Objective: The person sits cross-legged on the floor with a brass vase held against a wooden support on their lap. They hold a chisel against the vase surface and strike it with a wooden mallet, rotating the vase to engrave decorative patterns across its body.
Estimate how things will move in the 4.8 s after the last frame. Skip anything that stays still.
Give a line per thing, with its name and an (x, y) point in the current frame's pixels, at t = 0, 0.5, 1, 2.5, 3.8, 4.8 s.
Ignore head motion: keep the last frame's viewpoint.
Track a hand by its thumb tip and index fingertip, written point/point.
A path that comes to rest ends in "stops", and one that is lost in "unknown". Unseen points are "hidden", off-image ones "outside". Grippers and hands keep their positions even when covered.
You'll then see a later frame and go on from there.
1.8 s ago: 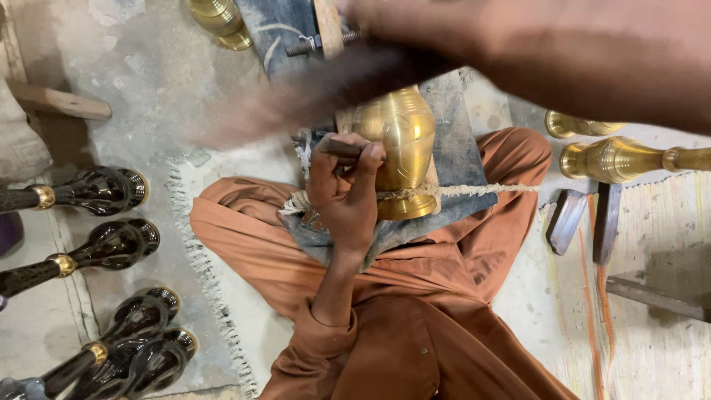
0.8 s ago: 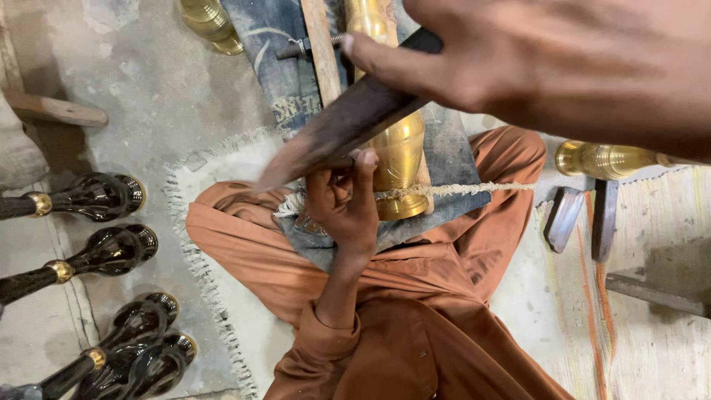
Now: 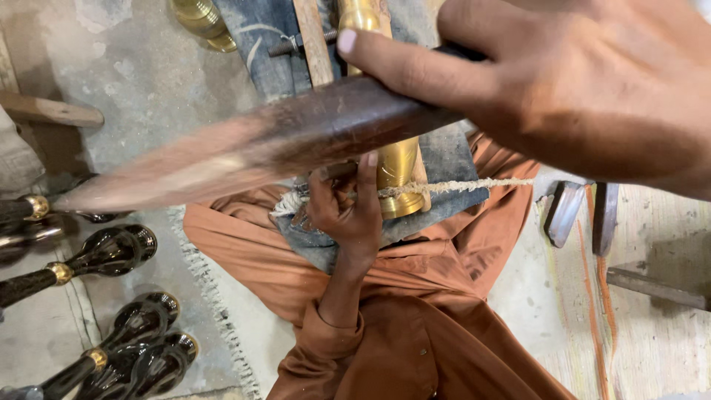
dark wooden mallet: (294, 136) (402, 116) (398, 108) (413, 128) (422, 138) (526, 166)
small metal chisel: (342, 170) hidden hidden hidden hidden (420, 89)
left hand: (365, 162)/(344, 158) (371, 157)/(354, 150) (382, 151)/(365, 150) (382, 159)/(364, 166) (387, 170)/(370, 164) (423, 124)/(418, 83)
right hand: (486, 84)/(391, 46) (517, 74)/(445, 43) (537, 74)/(493, 18) (515, 98)/(477, 41) (550, 104)/(497, 49) (503, 235)/(539, 194)

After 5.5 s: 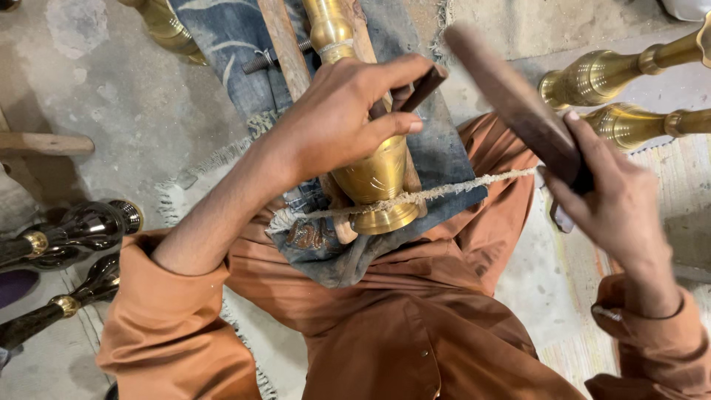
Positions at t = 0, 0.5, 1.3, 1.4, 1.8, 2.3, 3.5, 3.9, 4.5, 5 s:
dark wooden mallet: (519, 106) (605, 70) (573, 87) (591, 81) (656, 102) (496, 109) (566, 132) (600, 91) (620, 77) (473, 143)
small metal chisel: (422, 90) (423, 98) (422, 103) (423, 106) (425, 107) (418, 119) (415, 126) (412, 133) (408, 139) hidden
left hand: (423, 122)/(432, 68) (421, 127)/(432, 76) (421, 136)/(433, 81) (421, 138)/(434, 88) (424, 138)/(440, 81) (421, 143)/(438, 96) (412, 152)/(429, 112) (407, 156)/(422, 114) (400, 160)/(420, 117) (396, 169)/(416, 137)
right hand: (550, 174)/(579, 115) (557, 145)/(616, 84) (544, 140)/(587, 84) (553, 148)/(592, 87) (582, 133)/(615, 127) (538, 148)/(576, 95) (526, 157)/(554, 108) (522, 161)/(566, 107) (535, 160)/(569, 107) (534, 151)/(564, 108)

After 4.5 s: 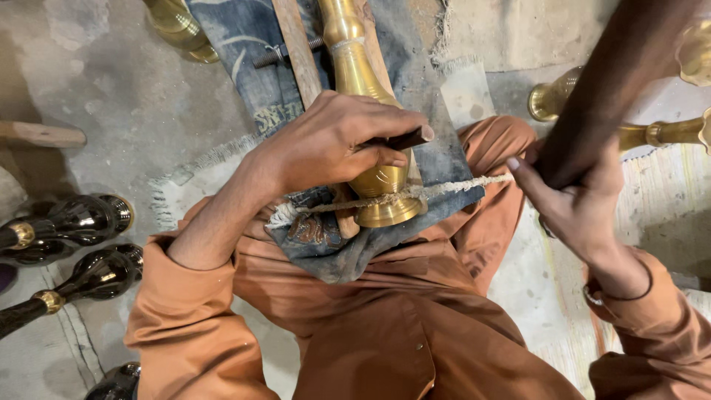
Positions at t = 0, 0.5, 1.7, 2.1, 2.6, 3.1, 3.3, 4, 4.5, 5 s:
dark wooden mallet: (605, 89) (468, 148) (518, 116) (598, 103) (535, 93) (594, 84) (589, 83) (485, 111) (599, 88) (482, 124)
small metal chisel: (408, 140) hidden (412, 105) (421, 112) (424, 113) (420, 120) (420, 120) (421, 127) (416, 134) (411, 141)
left hand: (400, 161)/(420, 119) (395, 170)/(415, 139) (423, 137)/(425, 87) (420, 141)/(429, 93) (422, 140)/(430, 93) (418, 147)/(433, 97) (418, 148)/(433, 98) (419, 154)/(430, 115) (412, 160)/(433, 115) (405, 161)/(430, 122)
right hand: (526, 166)/(559, 115) (525, 157)/(554, 116) (543, 168)/(573, 116) (552, 149)/(581, 104) (537, 144)/(582, 88) (522, 149)/(561, 107) (516, 148)/(559, 115) (516, 153)/(559, 113) (519, 148)/(564, 111) (530, 150)/(553, 97)

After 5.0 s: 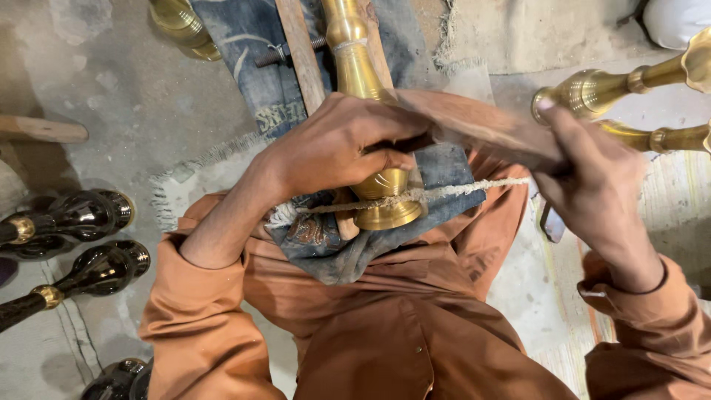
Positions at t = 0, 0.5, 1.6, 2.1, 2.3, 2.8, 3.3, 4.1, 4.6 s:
dark wooden mallet: (485, 128) (528, 135) (603, 103) (478, 155) (481, 152) (509, 125) (410, 62) (386, 61) (580, 122)
small metal chisel: (413, 143) (412, 147) (393, 165) (395, 170) (398, 168) (359, 144) (354, 187) (347, 239) (427, 118)
brass vase: (381, 180) (381, 180) (381, 180) (381, 180) (381, 180) (381, 180) (363, 107) (366, 119) (375, 170)
left hand: (407, 163)/(432, 125) (403, 166)/(423, 132) (397, 185)/(419, 150) (398, 183)/(416, 159) (398, 185)/(417, 156) (377, 167)/(382, 140) (343, 246)/(333, 229) (355, 245)/(347, 227) (423, 160)/(435, 116)
right hand: (533, 155)/(558, 102) (524, 163)/(551, 126) (532, 165)/(557, 131) (535, 165)/(570, 115) (530, 167)/(554, 111) (506, 178)/(538, 132) (417, 157)/(434, 117) (420, 153)/(428, 112) (501, 217)/(529, 180)

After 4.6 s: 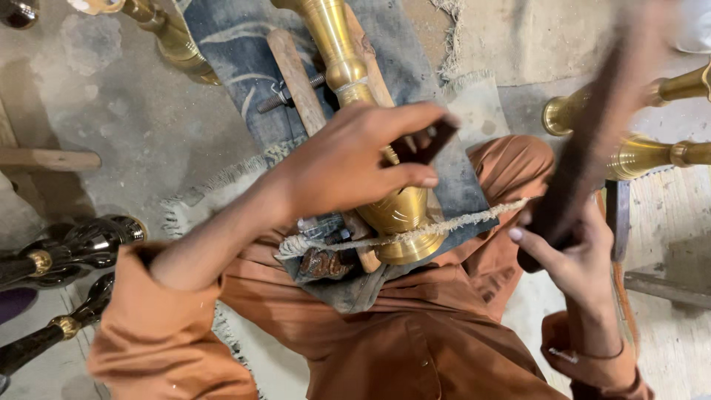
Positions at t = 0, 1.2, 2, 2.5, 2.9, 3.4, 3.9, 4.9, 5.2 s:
dark wooden mallet: (594, 133) (619, 183) (534, 201) (571, 219) (547, 215) (510, 207) (573, 233) (629, 273) (605, 209)
small metal chisel: (435, 140) (466, 181) (462, 188) (455, 193) (453, 197) (444, 205) (431, 210) (430, 219) (451, 170)
left hand: (433, 184)/(444, 138) (445, 208)/(497, 181) (438, 213)/(491, 189) (427, 216)/(492, 182) (426, 218)/(484, 192) (418, 215)/(462, 203) (408, 219)/(462, 203) (403, 232)/(451, 222) (426, 206)/(476, 156)
right hand: (515, 231)/(543, 192) (527, 228)/(591, 202) (532, 232)/(590, 208) (534, 222)/(562, 212) (546, 217)/(584, 190) (538, 217)/(593, 194) (531, 216)/(573, 199) (538, 220)/(575, 210) (554, 229)/(602, 217)

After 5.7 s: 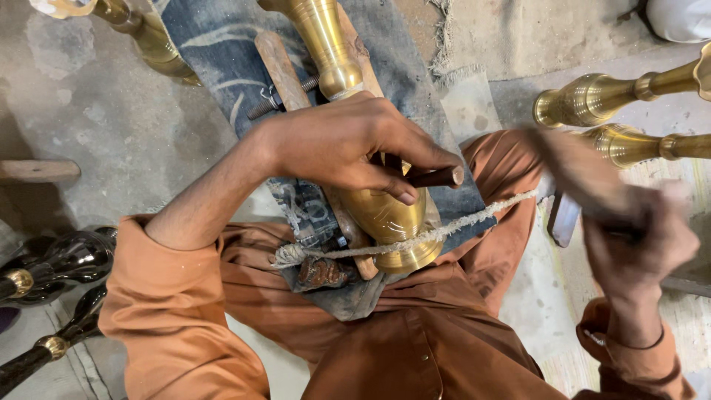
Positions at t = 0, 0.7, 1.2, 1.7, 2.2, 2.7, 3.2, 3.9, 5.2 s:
dark wooden mallet: (583, 178) (488, 136) (665, 27) (531, 22) (403, 66) outside (458, 91) (519, 168) (629, 194)
small metal chisel: (433, 178) (408, 156) (388, 136) (353, 140) (335, 143) (330, 148) (354, 138) (428, 171) (445, 186)
left hand: (410, 203)/(458, 164) (401, 184)/(425, 144) (395, 170)/(395, 149) (379, 161)/(366, 124) (366, 152)/(348, 126) (362, 154)/(325, 121) (381, 158)/(367, 122) (419, 194)/(447, 161) (425, 213)/(473, 177)
right hand: (588, 211)/(661, 187) (568, 165)/(598, 120) (596, 72)/(601, 76) (530, 84)/outside (510, 56)/(438, 18) (513, 35)/outside unknown

